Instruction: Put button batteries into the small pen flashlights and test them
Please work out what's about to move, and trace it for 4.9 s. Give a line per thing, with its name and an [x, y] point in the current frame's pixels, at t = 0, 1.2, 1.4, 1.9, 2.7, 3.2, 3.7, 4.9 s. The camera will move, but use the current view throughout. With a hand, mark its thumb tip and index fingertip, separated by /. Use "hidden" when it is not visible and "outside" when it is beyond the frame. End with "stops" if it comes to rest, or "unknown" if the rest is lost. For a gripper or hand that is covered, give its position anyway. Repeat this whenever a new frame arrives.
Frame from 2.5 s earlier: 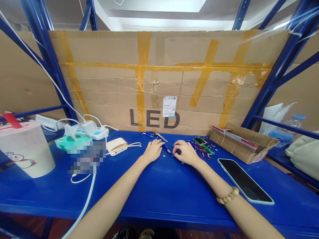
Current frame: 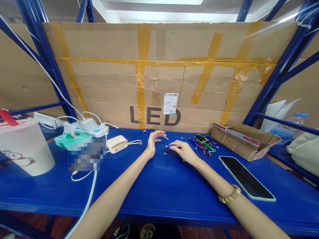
blue pen flashlight: [173, 146] [170, 146] [171, 147] [174, 147] [175, 149] [174, 148] [171, 147] [194, 143]
left hand: [155, 132]/[166, 133] [157, 132]/[168, 134] [157, 132]/[168, 134] [155, 131]/[167, 137] [159, 135]/[171, 141] [157, 134]/[169, 140] [156, 134]/[168, 140] [156, 138]/[159, 141]
right hand: [169, 146]/[167, 148] [167, 148]/[165, 147] [169, 146]/[166, 147] [169, 147]/[168, 149] [168, 150]/[168, 150] [169, 148]/[167, 149] [169, 148]/[165, 147] [196, 146]/[194, 142]

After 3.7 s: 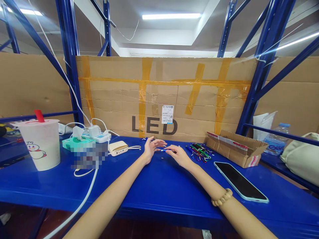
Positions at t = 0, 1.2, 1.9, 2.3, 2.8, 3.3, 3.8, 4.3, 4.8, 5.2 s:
blue pen flashlight: [168, 150] [190, 149] hidden hidden hidden hidden hidden hidden hidden hidden
silver pen flashlight: [161, 142] [161, 142] [161, 142] [161, 146] [170, 146] [165, 147] [164, 149] [166, 147] stops
left hand: [154, 136]/[165, 143] [154, 143]/[157, 145] [142, 134]/[147, 136] [148, 135]/[152, 138] [165, 151]/[165, 146] [165, 148]/[164, 150] [167, 150]/[168, 148] [167, 147]/[167, 145] stops
right hand: [166, 150]/[163, 151] [192, 152]/[190, 149] [167, 147]/[165, 146] [168, 150]/[168, 151] [172, 141]/[172, 144] [173, 144]/[172, 145] [166, 148]/[164, 152] [167, 147]/[167, 155] [167, 146]/[165, 152] [167, 146]/[166, 153]

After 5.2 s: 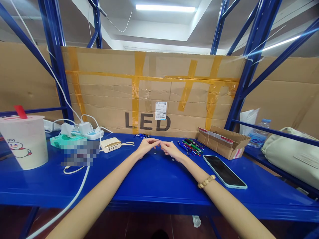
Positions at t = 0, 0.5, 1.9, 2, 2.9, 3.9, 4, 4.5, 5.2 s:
silver pen flashlight: [159, 143] [159, 146] stops
left hand: [160, 141]/[161, 142] [147, 133]/[155, 137] [149, 134]/[158, 140] stops
right hand: [159, 141]/[158, 148] [156, 146]/[153, 147] [155, 149]/[154, 150] [155, 149]/[153, 149] [154, 151]/[151, 150] [154, 151]/[151, 150] [154, 151]/[151, 150] [153, 151]/[152, 153] [154, 150]/[151, 149]

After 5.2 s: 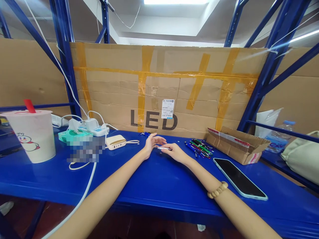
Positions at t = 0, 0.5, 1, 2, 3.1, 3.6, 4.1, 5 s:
silver pen flashlight: [164, 148] [164, 149] [189, 146] stops
black pen flashlight: hidden hidden [153, 136] [154, 138] [165, 149] [164, 146] [165, 144] [170, 144]
left hand: [157, 133]/[166, 141] [157, 133]/[166, 141] [144, 131]/[150, 136] [147, 131]/[151, 136] [161, 147]/[161, 148] [163, 147]/[164, 146] [167, 146]/[169, 143] [157, 135]/[163, 134]
right hand: [160, 150]/[157, 149] [162, 145]/[167, 154] [188, 148]/[189, 148] [159, 144]/[160, 146] [171, 151]/[166, 148] [165, 149]/[164, 148] [167, 144]/[168, 150] [167, 143]/[163, 145]

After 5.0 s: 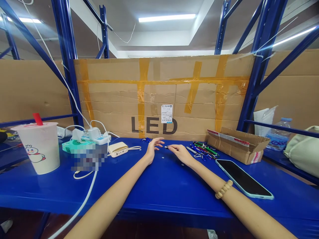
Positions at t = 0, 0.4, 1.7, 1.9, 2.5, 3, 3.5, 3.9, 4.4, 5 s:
black pen flashlight: [171, 148] [171, 149] [170, 152] [170, 152] [169, 153] [169, 154] [169, 154] [167, 154] [189, 148] hidden
left hand: [158, 139]/[164, 139] [151, 137]/[159, 140] [153, 138]/[161, 142] [153, 138]/[161, 141] [153, 138]/[161, 142] [153, 138]/[162, 142] [154, 138]/[162, 143] [154, 138]/[162, 143] [140, 136]/[146, 137] [137, 133]/[143, 136]
right hand: [168, 147]/[165, 149] [168, 148]/[166, 152] [165, 152]/[163, 154] [165, 152]/[164, 155] [165, 154]/[162, 154] [164, 156]/[163, 156] [164, 155]/[162, 155] [166, 152]/[163, 155] [189, 150]/[185, 146] [148, 146]/[148, 141]

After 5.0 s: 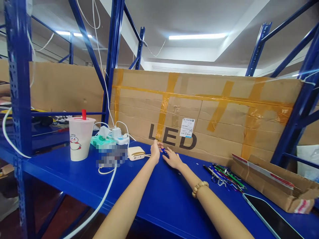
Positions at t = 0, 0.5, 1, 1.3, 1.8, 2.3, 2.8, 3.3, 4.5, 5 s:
blue pen flashlight: [164, 152] [170, 159] [181, 166] [184, 159] [189, 158] [183, 171] [183, 172] [184, 165] [185, 168] [184, 168]
left hand: [157, 141]/[162, 145] [161, 145]/[164, 149] [176, 166]/[177, 164] [182, 164]/[182, 163] [172, 147]/[179, 152] [163, 144]/[174, 149] [164, 143]/[175, 150] [170, 147]/[181, 154] stops
right hand: [165, 156]/[165, 151] [180, 166]/[176, 163] [185, 167]/[183, 166] [183, 160]/[180, 157] [187, 158]/[183, 155] [179, 166]/[177, 169] [177, 169]/[176, 172] [181, 162]/[178, 165] [179, 165]/[177, 165] [178, 166]/[177, 166]

